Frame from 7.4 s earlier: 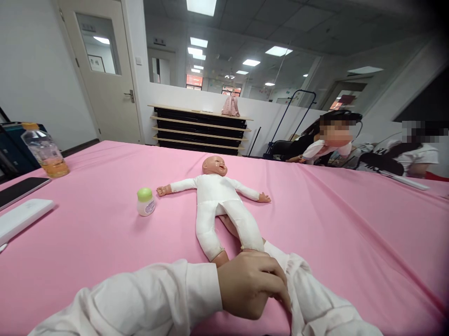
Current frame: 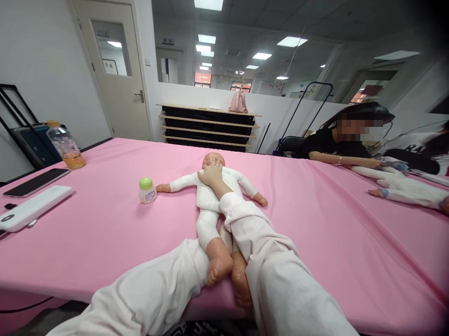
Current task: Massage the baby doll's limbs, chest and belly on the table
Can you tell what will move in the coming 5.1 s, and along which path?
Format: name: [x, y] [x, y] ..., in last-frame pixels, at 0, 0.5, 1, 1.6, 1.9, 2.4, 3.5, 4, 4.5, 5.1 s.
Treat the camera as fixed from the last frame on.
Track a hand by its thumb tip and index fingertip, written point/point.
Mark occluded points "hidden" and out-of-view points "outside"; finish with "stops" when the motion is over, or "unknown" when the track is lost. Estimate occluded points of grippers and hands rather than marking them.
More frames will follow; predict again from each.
right hand: [199, 172]/[205, 166] [200, 172]/[205, 166] [217, 165]/[214, 159] [225, 178]/[222, 170] [222, 180]/[218, 176] [218, 171]/[219, 159] [234, 181]/[235, 177] unknown

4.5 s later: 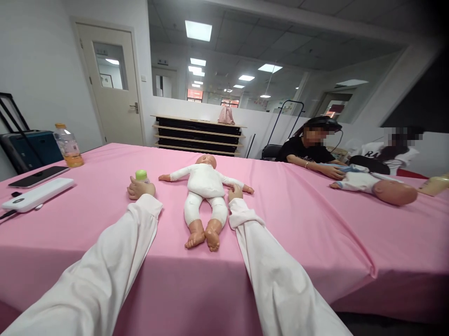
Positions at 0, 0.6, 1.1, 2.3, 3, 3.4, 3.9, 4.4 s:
small white bottle with green cap: [142, 181] [148, 181] [150, 176] [192, 183] [176, 177] [165, 179] [158, 177] [158, 177]
left hand: [149, 184]/[131, 177] [153, 182]/[140, 178] [157, 179]/[144, 173] [185, 186]/[192, 185] [179, 181]/[172, 178] [168, 182]/[156, 176] [194, 193]/[202, 184] [193, 195]/[204, 187]
right hand: [226, 181]/[226, 182] [228, 191]/[224, 184] [226, 183]/[227, 175] [200, 173]/[193, 172] [201, 173]/[193, 171] [200, 173]/[192, 171] [193, 174]/[179, 179] [195, 171]/[177, 182]

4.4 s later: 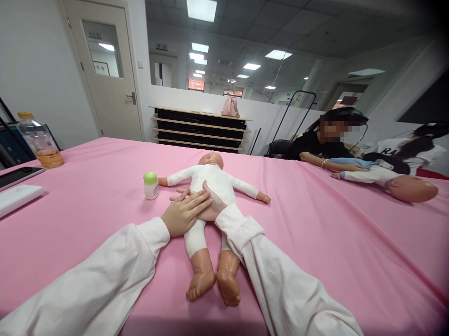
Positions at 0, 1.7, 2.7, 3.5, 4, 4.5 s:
left hand: [197, 211]/[212, 201] [199, 213]/[213, 202] [218, 190]/[220, 194] [216, 191]/[218, 191] [213, 191]/[215, 190] [212, 189]/[215, 182]
right hand: [201, 178]/[175, 193] [206, 177]/[177, 190] [216, 188]/[209, 186] [220, 190]/[214, 188] [224, 191]/[217, 189] [222, 189]/[217, 180]

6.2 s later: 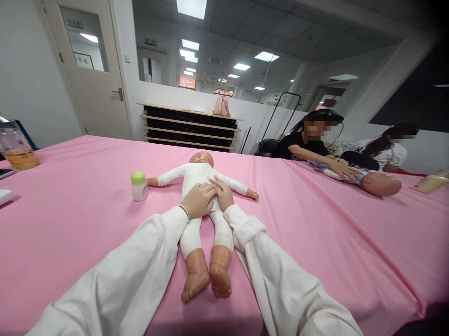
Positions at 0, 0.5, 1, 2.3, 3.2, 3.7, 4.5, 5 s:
left hand: [212, 198]/[218, 196] [198, 189]/[201, 186] [203, 194]/[208, 196] [200, 191]/[204, 194] [200, 187]/[204, 183] [203, 191]/[206, 193] [207, 195]/[215, 184] [206, 191]/[205, 179]
right hand: [216, 187]/[209, 180] [221, 190]/[214, 187] [213, 195]/[205, 189] [208, 194]/[201, 189] [211, 189]/[209, 182] [215, 193]/[207, 192] [213, 192]/[206, 178] [211, 190]/[208, 179]

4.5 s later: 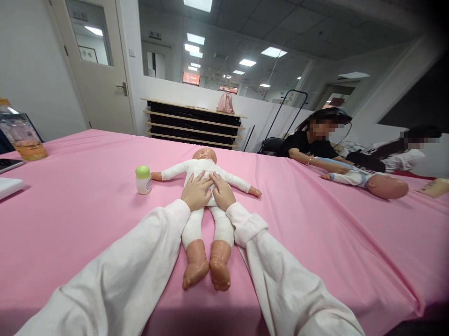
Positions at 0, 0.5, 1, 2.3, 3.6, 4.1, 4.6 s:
left hand: [210, 190]/[218, 180] [209, 187]/[209, 175] [209, 187]/[208, 188] [198, 184]/[205, 179] [206, 189]/[213, 180] [205, 186]/[206, 186] [211, 193]/[215, 192]
right hand: [215, 188]/[209, 174] [214, 186]/[211, 175] [219, 188]/[214, 187] [220, 185]/[215, 178] [215, 187]/[211, 177] [221, 187]/[218, 184] [217, 190]/[209, 185]

